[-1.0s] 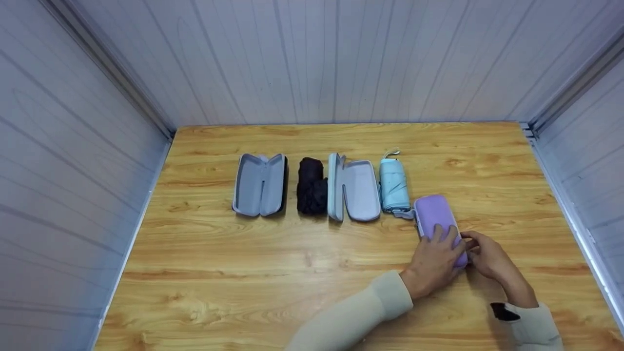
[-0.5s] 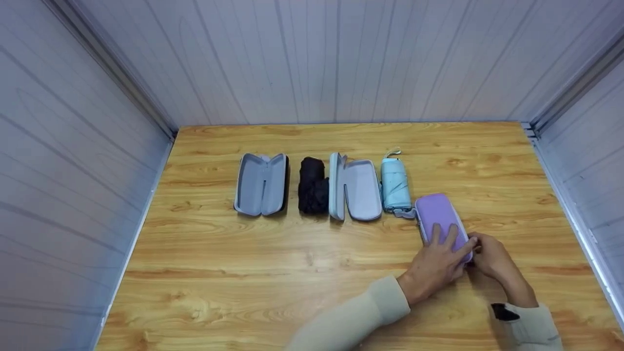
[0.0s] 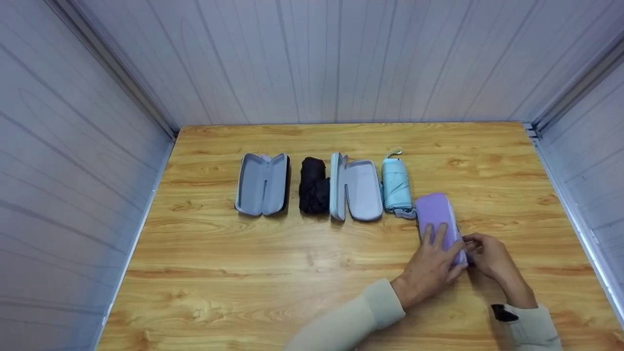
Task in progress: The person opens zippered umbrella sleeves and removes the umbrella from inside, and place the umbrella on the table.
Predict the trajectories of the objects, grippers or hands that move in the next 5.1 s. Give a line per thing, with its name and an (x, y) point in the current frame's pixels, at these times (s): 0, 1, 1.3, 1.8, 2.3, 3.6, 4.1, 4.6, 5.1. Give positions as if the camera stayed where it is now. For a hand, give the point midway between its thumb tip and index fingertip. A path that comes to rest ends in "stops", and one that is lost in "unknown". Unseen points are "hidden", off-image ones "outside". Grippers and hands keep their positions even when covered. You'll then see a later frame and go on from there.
purple zippered umbrella case: (441, 228) (437, 233) (436, 233) (435, 233) (434, 234) (436, 232) (444, 223) (447, 215) (447, 206)
purple folded umbrella: hidden (453, 232) (453, 232) (452, 231) (452, 230) (456, 226) (478, 206) (489, 191) (490, 191)
left hand: (460, 250) (428, 242) (422, 244) (418, 246) (415, 247) (420, 245) (424, 235) (427, 226) (427, 218)
right hand: (465, 244) (475, 243) (475, 242) (447, 231) (447, 230) (460, 224) (480, 206) (491, 192) (491, 189)

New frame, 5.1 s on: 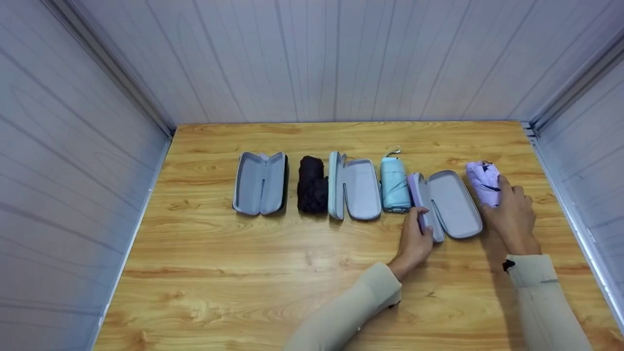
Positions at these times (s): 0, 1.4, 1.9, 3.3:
purple zippered umbrella case: (446, 206) (446, 193) stops
left hand: (426, 217) (427, 202) (417, 200) unknown

